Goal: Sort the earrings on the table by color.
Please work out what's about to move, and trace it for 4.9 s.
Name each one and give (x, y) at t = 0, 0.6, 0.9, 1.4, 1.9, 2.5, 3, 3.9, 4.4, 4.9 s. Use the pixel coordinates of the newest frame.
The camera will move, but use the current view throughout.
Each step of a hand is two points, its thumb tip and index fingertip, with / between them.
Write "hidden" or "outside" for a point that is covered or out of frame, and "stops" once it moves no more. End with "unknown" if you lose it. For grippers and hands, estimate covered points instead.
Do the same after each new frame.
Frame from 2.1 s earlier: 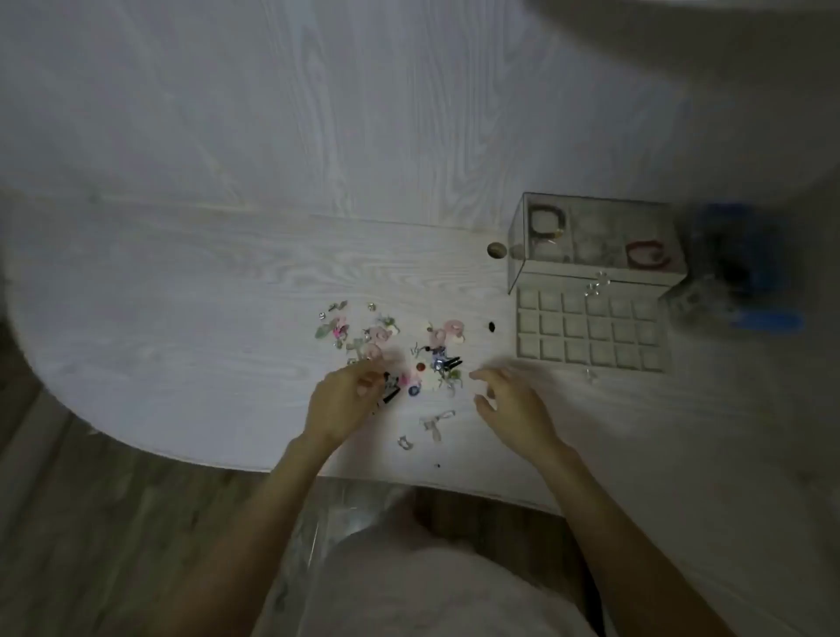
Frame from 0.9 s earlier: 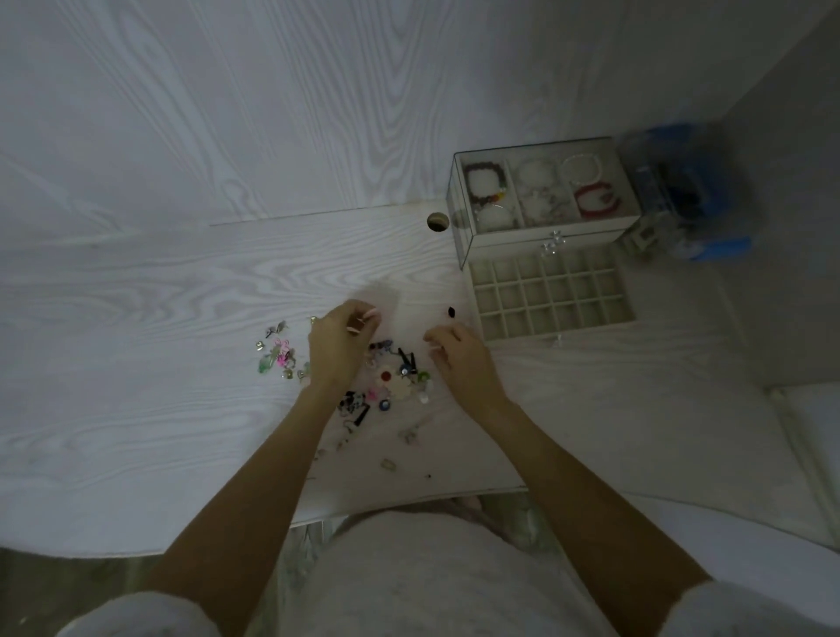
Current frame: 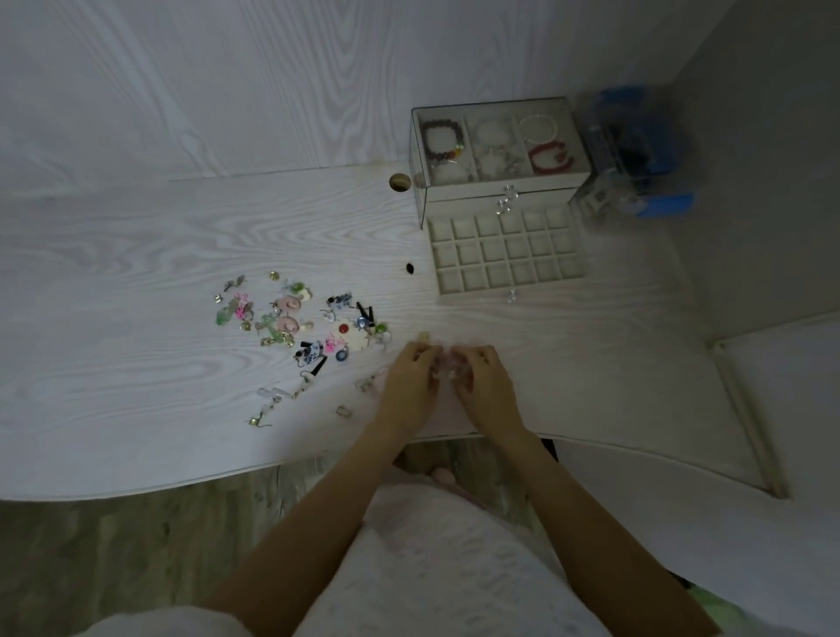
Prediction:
pink round earring with cream charm: (440, 363) (446, 357) (449, 354) (454, 350) stops
pink round earring with cream charm: (455, 364) (459, 355) (461, 351) (465, 344) stops
blue stud earring with cream flower: (343, 347) (343, 347) (343, 347) (343, 347) (337, 328) (354, 335) (349, 334) (501, 364) (524, 350) (506, 341)
blue stud earring with cream and red flower: (360, 332) (360, 332) (358, 333) (355, 334) (352, 335) (364, 334) (361, 329) (527, 365) (537, 345) (515, 339)
left hand: (431, 377)/(437, 350) (444, 364)/(452, 329) (375, 345)/(386, 322) (338, 330)/(336, 310) (339, 324)/(334, 327) (348, 342)/(338, 328) (337, 327)/(338, 324) (501, 368)/(503, 348) (505, 371)/(508, 341) (494, 351)/(501, 327)
right hand: (458, 373)/(455, 349) (468, 363)/(463, 336) (443, 340)/(437, 314) (367, 358)/(365, 333) (347, 336)/(356, 336) (367, 345)/(364, 337) (375, 339)/(364, 329) (511, 361)/(520, 350) (537, 368)/(543, 339) (518, 354)/(511, 327)

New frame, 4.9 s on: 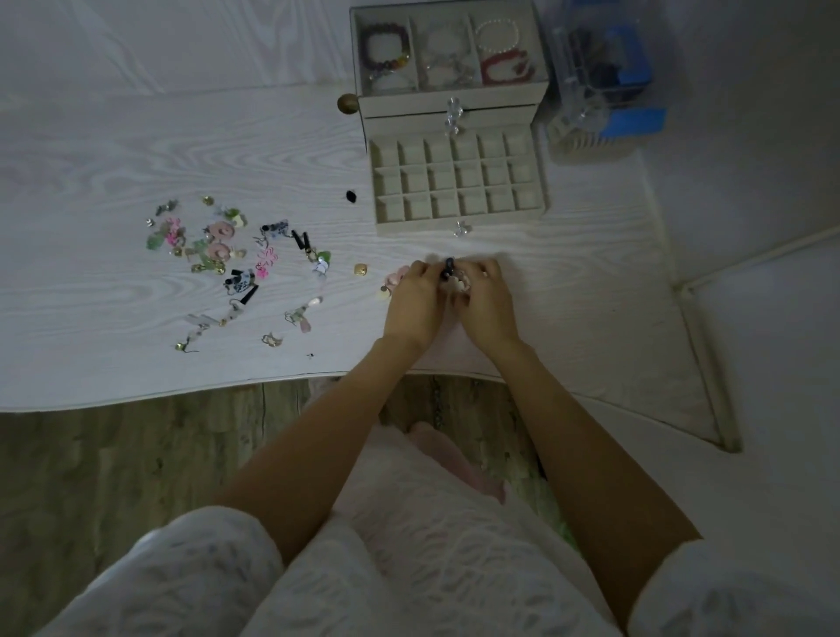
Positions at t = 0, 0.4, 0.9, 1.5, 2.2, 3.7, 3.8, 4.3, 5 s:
pale translucent drop earring: (298, 318) (298, 318) (298, 318) (300, 311) (302, 304) (384, 326) (385, 325) (391, 332) hidden
pale translucent drop earring: (312, 303) (312, 303) (312, 303) (315, 306) (316, 304) (446, 332) (443, 330) (403, 331) hidden
left hand: (432, 286)/(443, 262) (408, 295)/(415, 272) (252, 330)/(242, 302) (287, 310)/(288, 297) (277, 304)/(285, 305) (385, 339)/(381, 316) (377, 344)/(382, 314) (390, 340)/(389, 323) (309, 271)/(308, 243)
right hand: (459, 291)/(455, 262) (447, 291)/(448, 262) (324, 282)/(311, 264) (330, 308)/(319, 293) (330, 306)/(330, 303) (458, 335)/(456, 314) (450, 339)/(445, 316) (412, 340)/(403, 319) (346, 269)/(339, 251)

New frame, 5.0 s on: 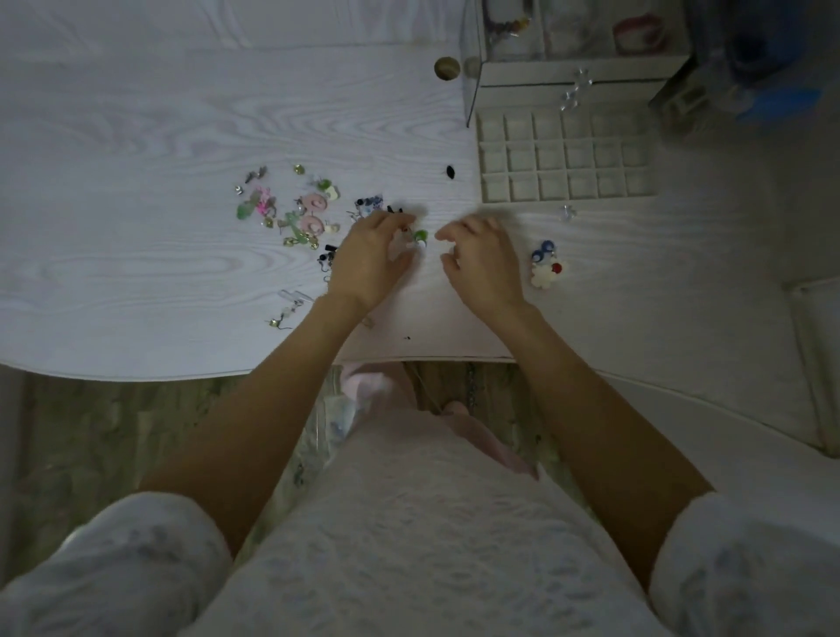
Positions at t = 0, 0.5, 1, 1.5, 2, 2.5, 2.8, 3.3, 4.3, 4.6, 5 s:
green bead earring with white flower: (420, 240) (411, 267) (388, 254) (394, 252) (410, 261) (554, 307) (575, 318) (559, 320) stops
green bead earring with white flower: (323, 185) (323, 185) (323, 185) (316, 188) (308, 190) (489, 279) (555, 310) (548, 320) hidden hidden (541, 319)
black ribbon earring with patterned bow: (374, 205) (374, 205) (374, 205) (374, 205) (374, 205) (374, 205) (374, 205) (374, 205) (374, 205) (388, 213) (411, 232)
left hand: (410, 251)/(409, 221) (316, 292)/(316, 262) (278, 225)/(271, 202) (322, 188)/(320, 183) (313, 199)/(306, 193) (504, 279)/(501, 274) (555, 318)/(549, 303) (542, 328)/(545, 305) (338, 258)/(324, 239) (350, 268)/(338, 244) (345, 266)/(344, 259)
right hand: (450, 250)/(442, 230) (409, 273)/(409, 262) (385, 259)/(380, 251) (393, 255)/(385, 249) (410, 261)/(400, 255) (545, 308)/(547, 289) (565, 322)/(572, 302) (558, 333)/(556, 306) (390, 209)/(378, 174) (388, 214)/(389, 206) (419, 233)/(410, 228)

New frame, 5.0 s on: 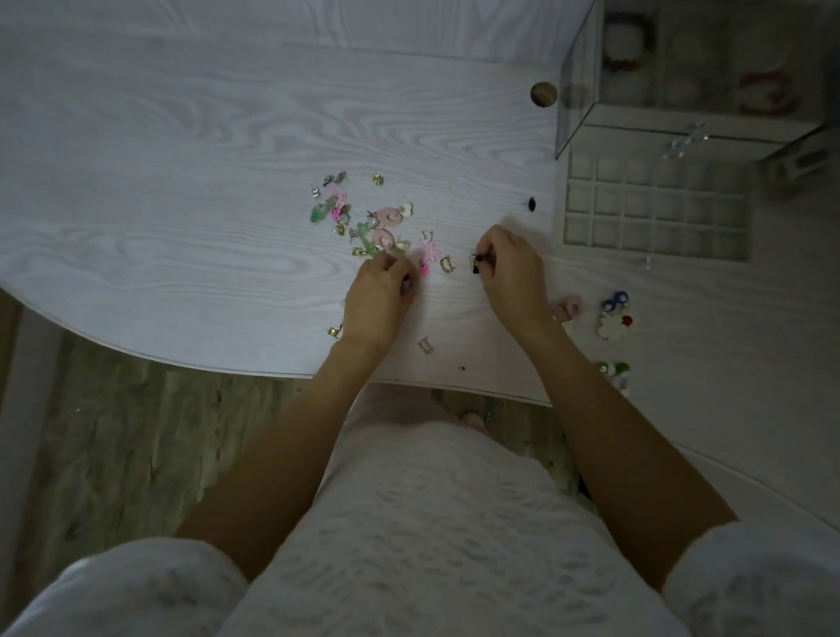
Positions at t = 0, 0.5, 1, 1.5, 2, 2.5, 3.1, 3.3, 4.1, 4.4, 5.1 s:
black ribbon earring with patterned bow: (407, 282) (422, 274) (631, 347) (672, 353) (678, 327) (664, 323) stops
black ribbon earring with patterned bow: (482, 260) (512, 262) (674, 359) (688, 361) (684, 328) stops
pink disc earring with white charm: (388, 217) (388, 217) (388, 217) (388, 217) (388, 217) (388, 217) (388, 217) (388, 217) (415, 208) (483, 236) (531, 271)
pink disc earring with white charm: (382, 238) (382, 238) (382, 238) (382, 238) (382, 238) (382, 238) hidden hidden (393, 238) (415, 236) (510, 277)
left hand: (410, 286)/(410, 277) (415, 258)/(415, 258) (633, 324)/(635, 324) (648, 358)/(679, 333) (661, 324)/(671, 311) (516, 317)/(523, 307) (401, 246)/(396, 232) (408, 255)/(411, 244) (392, 245)/(379, 233) (420, 232)/(418, 232) (507, 311)/(509, 280)
right hand: (490, 263)/(482, 257) (517, 251)/(525, 250) (677, 352)/(699, 353) (695, 386)/(700, 353) (685, 334)/(684, 316) (562, 312)/(548, 303) (505, 273)/(497, 271) (487, 278)/(479, 271) (420, 210)/(412, 196) (477, 235)/(479, 233) (543, 287)/(528, 261)

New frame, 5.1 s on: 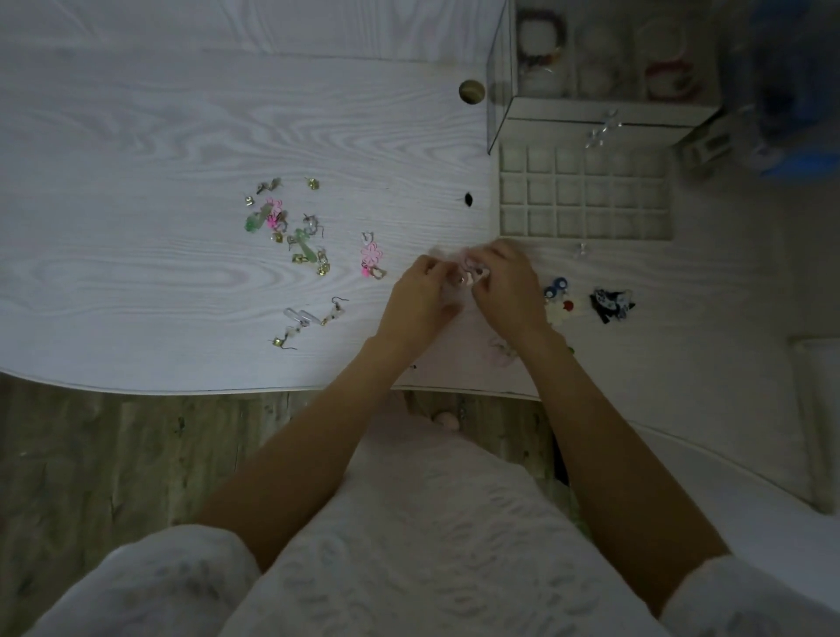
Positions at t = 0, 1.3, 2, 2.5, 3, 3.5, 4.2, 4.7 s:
bright pink flower earring: (370, 260) (370, 260) (370, 260) (374, 260) (378, 260) (375, 250) (360, 265) (416, 299)
bright pink flower earring: (276, 217) (276, 217) (276, 217) (276, 217) (277, 220) (279, 223) (281, 251) (309, 271)
left hand: (453, 306)/(453, 275) (428, 298)/(423, 291) (415, 307)/(428, 288) (380, 290)/(371, 261) (270, 234)/(276, 210) (271, 224)/(270, 202) (271, 257)/(266, 248) (296, 263)/(300, 258)
right hand: (486, 279)/(470, 255) (455, 293)/(448, 292) (468, 308)/(454, 295) (373, 250)/(360, 245) (383, 252)/(380, 245) (363, 248)/(365, 250) (351, 266)/(352, 267) (407, 297)/(406, 287)

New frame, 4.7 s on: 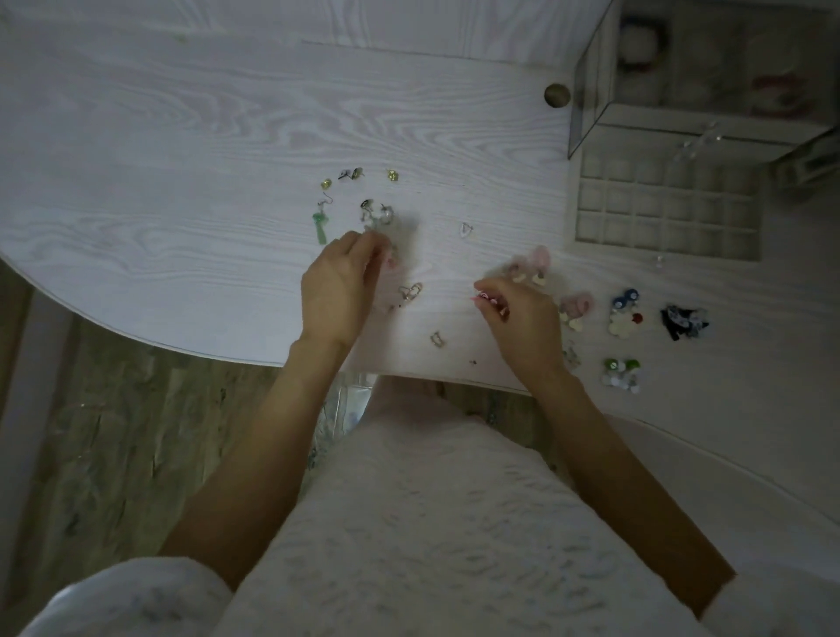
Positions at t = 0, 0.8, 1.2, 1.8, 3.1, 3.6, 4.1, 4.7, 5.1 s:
bright pink flower earring: (487, 298) (525, 351) (522, 358) (522, 356) (522, 356) (522, 356) hidden hidden hidden
bright pink flower earring: (390, 260) (514, 359) (513, 361) (511, 361) hidden hidden hidden hidden hidden
gold open-frame earring: (437, 339) (437, 339) (437, 339) (419, 333) (478, 303) hidden hidden hidden hidden
gold open-frame earring: (415, 290) (415, 290) (415, 290) (415, 290) (467, 303) hidden hidden hidden hidden
long beaded hook earring: (364, 310) (364, 310) (364, 310) (364, 310) (364, 310) (364, 310) (374, 291) (368, 258) (432, 328)
long beaded hook earring: (398, 303) (398, 303) (398, 303) (398, 303) (398, 303) (398, 303) (398, 280) (430, 266) (457, 321)
left hand: (379, 251)/(382, 247) (502, 348)/(503, 331) (504, 365)/(505, 340) (369, 314)/(367, 289) (462, 308)/(470, 297) (361, 323)/(342, 295) (377, 291)/(367, 283) (360, 260)/(370, 246) (424, 330)/(432, 326)
right hand: (479, 295)/(477, 285) (535, 343)/(531, 331) (533, 358)/(522, 338) (420, 339)/(418, 318) (483, 303)/(476, 289) (407, 304)/(395, 272) (407, 277)/(410, 271) (436, 259)/(433, 262) (458, 326)/(460, 329)

